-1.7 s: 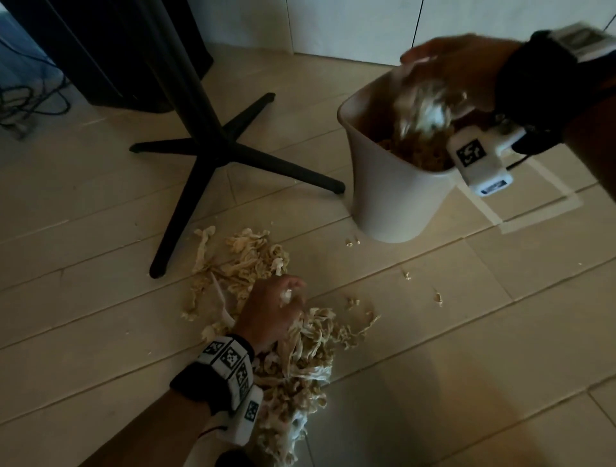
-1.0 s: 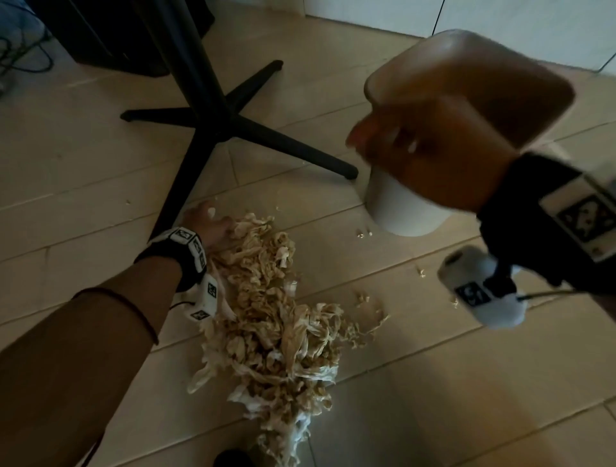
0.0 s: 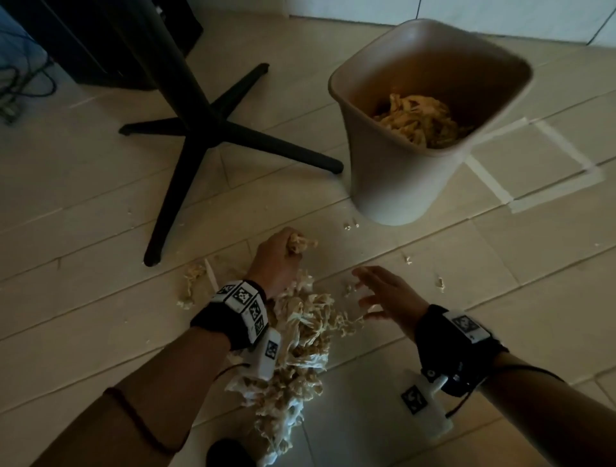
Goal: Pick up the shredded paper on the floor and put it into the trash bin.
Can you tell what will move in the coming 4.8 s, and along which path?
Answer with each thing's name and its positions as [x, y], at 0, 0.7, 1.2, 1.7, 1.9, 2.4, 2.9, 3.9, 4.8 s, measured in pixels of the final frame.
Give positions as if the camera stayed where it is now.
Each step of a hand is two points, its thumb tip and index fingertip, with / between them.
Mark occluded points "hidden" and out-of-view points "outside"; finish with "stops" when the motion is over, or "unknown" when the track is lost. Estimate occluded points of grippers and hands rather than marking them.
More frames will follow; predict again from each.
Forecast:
handful of shredded paper: [296, 245] [391, 291] [410, 254] [459, 53] [443, 79] [415, 120] [415, 120] [415, 120] hidden
bunch of paper strips with plastic fork: [303, 313] [303, 313] [303, 313] [303, 313] [257, 309] [283, 288] [311, 293] [370, 159] [442, 112]
left hand: [300, 252]/[305, 243] [393, 297]/[390, 273] [367, 278]/[362, 237] [255, 270]/[255, 266] [228, 270]/[204, 267] [324, 288]/[286, 247] [315, 301]/[319, 280] [367, 114]/[359, 87] [446, 124]/[443, 107]
right hand: [358, 268]/[350, 272] [377, 248]/[349, 274] [401, 215]/[391, 245] outside/[433, 54] [417, 36]/[426, 37] [385, 95]/[397, 56] [390, 212]/[374, 206] [359, 296]/[357, 285] [378, 327]/[368, 308]

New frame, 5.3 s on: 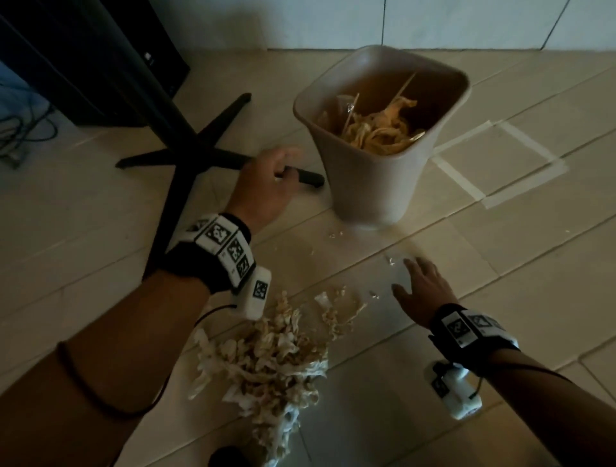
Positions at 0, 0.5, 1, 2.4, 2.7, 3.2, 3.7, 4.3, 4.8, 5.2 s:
large clump of shredded paper: [269, 347] [269, 347] [269, 347] [308, 298] [339, 287] [352, 301] [359, 276] [397, 92] [389, 108] [400, 111]
left hand: [294, 170]/[302, 150] [300, 299]/[294, 280] [225, 326]/[216, 317] [308, 280]/[307, 276] [348, 285]/[343, 265] [362, 304]/[359, 286] [377, 292]/[355, 221] [285, 252]/[288, 229] [225, 285]/[223, 271] [254, 243]/[233, 223]
right hand: [393, 284]/[406, 259] [348, 322]/[349, 291] [366, 297]/[361, 270] [338, 293]/[327, 310] [352, 260]/[312, 283] [356, 267]/[328, 282] [338, 268]/[330, 260] [389, 69]/[378, 78] [348, 90]/[363, 76] [363, 101]/[378, 67]

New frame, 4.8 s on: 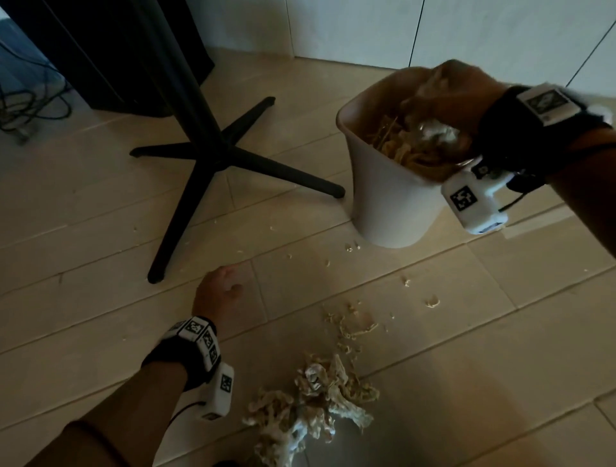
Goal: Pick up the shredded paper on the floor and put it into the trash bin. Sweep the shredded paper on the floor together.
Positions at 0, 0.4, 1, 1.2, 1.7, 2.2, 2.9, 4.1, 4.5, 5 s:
pile of shredded paper: [308, 406] [308, 406] [308, 406] [308, 406] [308, 406] [308, 406] [317, 399] [332, 379] [341, 375] [354, 366]
left hand: [238, 288]/[236, 273] [270, 248]/[249, 226] [372, 278]/[363, 244] [373, 326]/[372, 291] [295, 275]/[281, 252] [354, 340]/[355, 311] [315, 412]/[297, 344] [312, 425]/[315, 347] [318, 398]/[327, 361] [350, 388]/[357, 358]
right hand: [402, 108]/[415, 96] [421, 122]/[435, 89] [425, 300]/[432, 283] [404, 314]/[408, 288] [396, 298]/[403, 273] [379, 356]/[372, 340] [333, 401]/[337, 340] [364, 413]/[353, 354] [363, 401]/[347, 345] [355, 386]/[349, 349]

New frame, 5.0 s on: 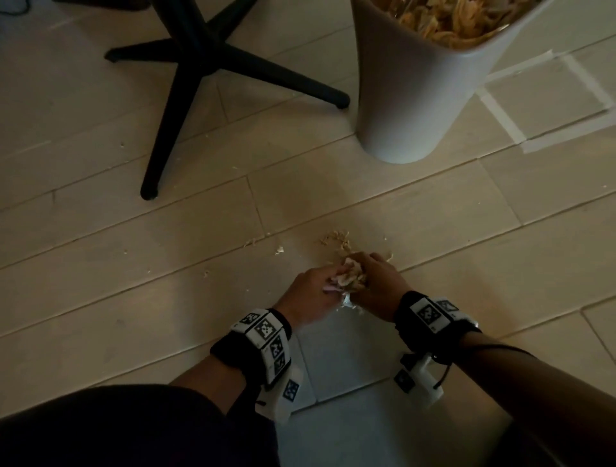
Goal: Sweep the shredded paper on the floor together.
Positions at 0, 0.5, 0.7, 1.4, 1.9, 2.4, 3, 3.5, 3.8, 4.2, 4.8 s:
pile of shredded paper: [349, 277] [377, 261] [398, 254] [423, 171] outside [416, 7] [404, 20] stops
small paper crumbs: hidden hidden [339, 265] [376, 265] [368, 265] [368, 265] [368, 265] [368, 265] [368, 265] [338, 264] [350, 269]
left hand: [344, 294]/[352, 269] [340, 267]/[357, 253] [279, 248]/[284, 239] [364, 281]/[365, 259] [342, 308]/[353, 301] [340, 305]/[345, 304] outside outside [268, 160]/[257, 134] [297, 247]/[273, 241] [287, 185]/[270, 165]
right hand: [349, 294]/[345, 263] [360, 265]/[370, 263] [386, 257]/[384, 255] [401, 179]/[408, 181] outside [403, 10]/outside [525, 67]/[520, 31] [426, 210]/[420, 192] [395, 220]/[397, 196] [357, 263]/[364, 253] [368, 192]/[369, 166]

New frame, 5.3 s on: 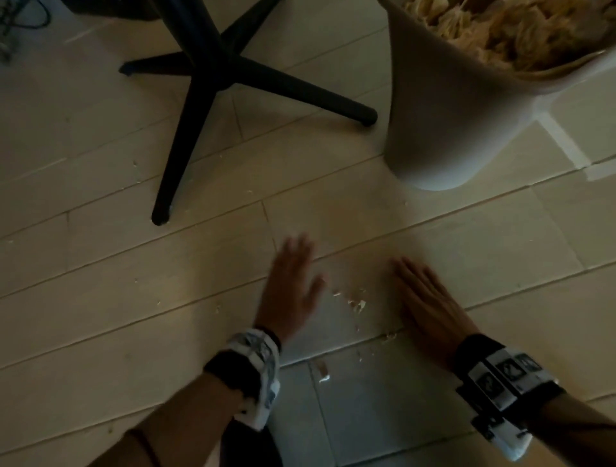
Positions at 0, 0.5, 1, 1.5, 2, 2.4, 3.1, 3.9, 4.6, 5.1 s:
small paper crumbs: [362, 308] [358, 302] [358, 302] [358, 302] [358, 302] [358, 302] [352, 284] [370, 293] [368, 302] [359, 298]
left hand: [325, 277]/[312, 246] [226, 179]/[194, 174] [335, 194]/[321, 161] [308, 130]/[283, 111] [370, 239]/[373, 196] [286, 212]/[276, 180] [335, 251]/[327, 222] [323, 189]/[312, 159] [352, 325]/[352, 280] [147, 242]/[125, 235]
right hand: [398, 298]/[395, 278] [414, 279]/[421, 243] [401, 293]/[408, 258] [408, 346]/[418, 310] [408, 334]/[425, 294] [395, 252]/[407, 221] [375, 277]/[375, 254] [410, 267]/[408, 241] [395, 306]/[396, 282] [379, 312]/[380, 274]

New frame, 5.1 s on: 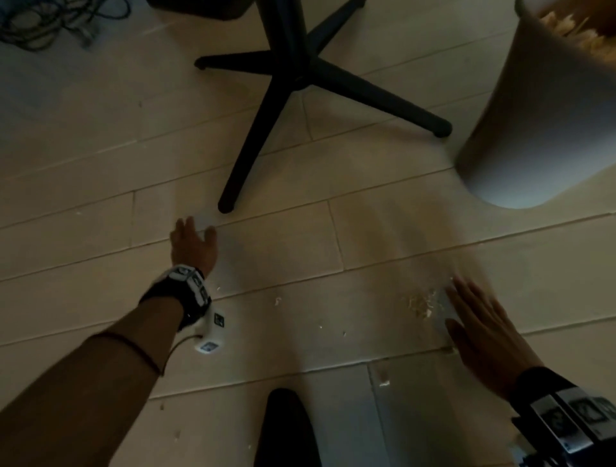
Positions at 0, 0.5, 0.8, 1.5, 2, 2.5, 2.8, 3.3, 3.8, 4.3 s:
small paper crumbs: [424, 305] [424, 305] [424, 305] [424, 305] [424, 305] [424, 305] [424, 305] [424, 305] [398, 317] [400, 317]
tiny cluster of paper scraps: hidden hidden hidden hidden [228, 259] [228, 259] [250, 286] [290, 297] stops
left hand: [212, 227]/[190, 219] [200, 178]/[192, 173] [235, 139]/[230, 142] [219, 263]/[225, 233] [215, 169]/[222, 146] [199, 215]/[224, 175] [242, 284]/[243, 246] [211, 166]/[215, 162] [354, 321]/[339, 280] [345, 261]/[320, 234]
right hand: [453, 322]/[450, 284] [447, 321]/[446, 288] [447, 317]/[446, 285] [448, 317]/[445, 281] [456, 321]/[449, 287] [459, 322]/[449, 291] [458, 327]/[449, 292] [455, 322]/[452, 295] [399, 341]/[393, 313] [452, 339]/[455, 310]

